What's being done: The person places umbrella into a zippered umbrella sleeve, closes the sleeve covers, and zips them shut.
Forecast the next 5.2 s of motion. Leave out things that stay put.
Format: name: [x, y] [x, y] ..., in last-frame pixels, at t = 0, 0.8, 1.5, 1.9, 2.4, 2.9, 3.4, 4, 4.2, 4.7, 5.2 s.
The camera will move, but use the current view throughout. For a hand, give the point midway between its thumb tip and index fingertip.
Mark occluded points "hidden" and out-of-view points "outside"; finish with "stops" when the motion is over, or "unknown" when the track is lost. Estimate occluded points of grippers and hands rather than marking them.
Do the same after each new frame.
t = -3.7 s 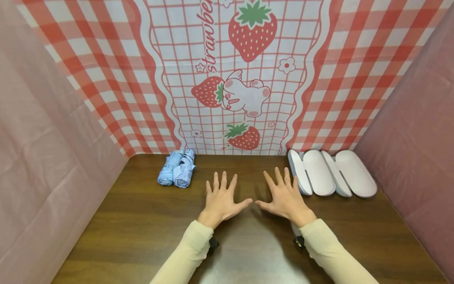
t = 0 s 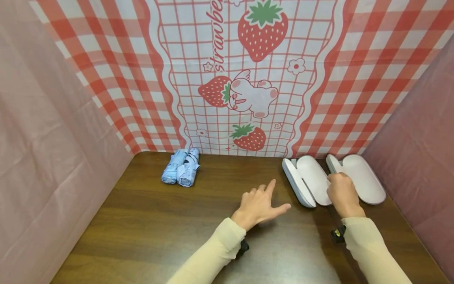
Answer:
light blue zippered umbrella case: [307, 181] [295, 185] [290, 193] [289, 194] [286, 195] [280, 196] [271, 196] [261, 196] [259, 196] [255, 197] [254, 198]
left hand: [285, 191] [286, 191] [277, 190] [275, 190] [270, 191] [263, 197] [253, 197] [243, 197] [241, 195] [237, 192] [236, 193]
right hand: [335, 186] [320, 185] [315, 190] [312, 187] [307, 192] [301, 196] [291, 197] [284, 198] [282, 197] [278, 197] [277, 198]

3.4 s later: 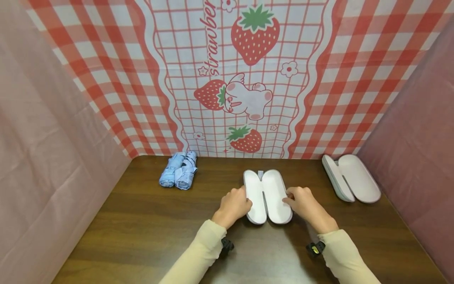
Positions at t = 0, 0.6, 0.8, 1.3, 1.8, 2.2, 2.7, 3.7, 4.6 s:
light blue zippered umbrella case: [267, 196] [258, 197] [256, 197] [252, 198] [251, 199] [250, 198] [250, 198] [248, 202] [247, 206]
left hand: [250, 198] [240, 198] [238, 197] [234, 194] [234, 194] [233, 194] [234, 195] [234, 197] [233, 201]
right hand: [288, 197] [281, 198] [279, 197] [275, 198] [274, 199] [273, 198] [272, 197] [271, 199] [268, 200]

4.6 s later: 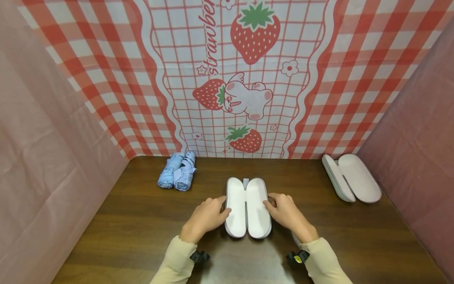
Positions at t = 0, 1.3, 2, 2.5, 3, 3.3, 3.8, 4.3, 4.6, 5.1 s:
left hand: [233, 203] [216, 191] [207, 179] [200, 171] [194, 170] [191, 170] [190, 170] [192, 171] [194, 171] [196, 172]

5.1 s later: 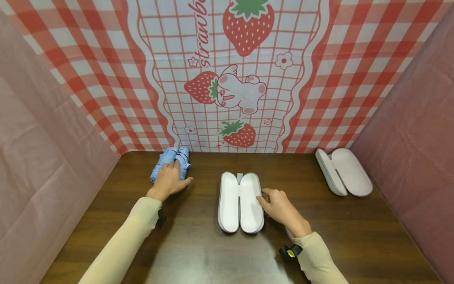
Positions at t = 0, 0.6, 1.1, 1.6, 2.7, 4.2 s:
folded blue umbrella with dark stripes: [180, 165] [185, 166] [185, 167] [186, 168] [194, 179] [223, 185]
left hand: [189, 168] [186, 173] [191, 173] [190, 174] [199, 180] [228, 184]

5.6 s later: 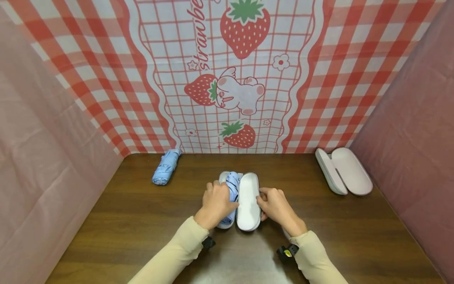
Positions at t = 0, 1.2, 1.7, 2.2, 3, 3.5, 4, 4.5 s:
right hand: [260, 196] [264, 190] [257, 188] [252, 190] [248, 195] [245, 196] [242, 198] [247, 193]

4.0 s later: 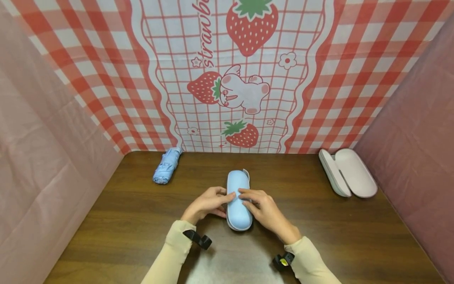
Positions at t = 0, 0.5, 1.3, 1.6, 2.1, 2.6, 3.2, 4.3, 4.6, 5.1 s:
right hand: [245, 199] [249, 194] [248, 192] [249, 190] [258, 185] [260, 185] [260, 187] [259, 187] [258, 189] [255, 193]

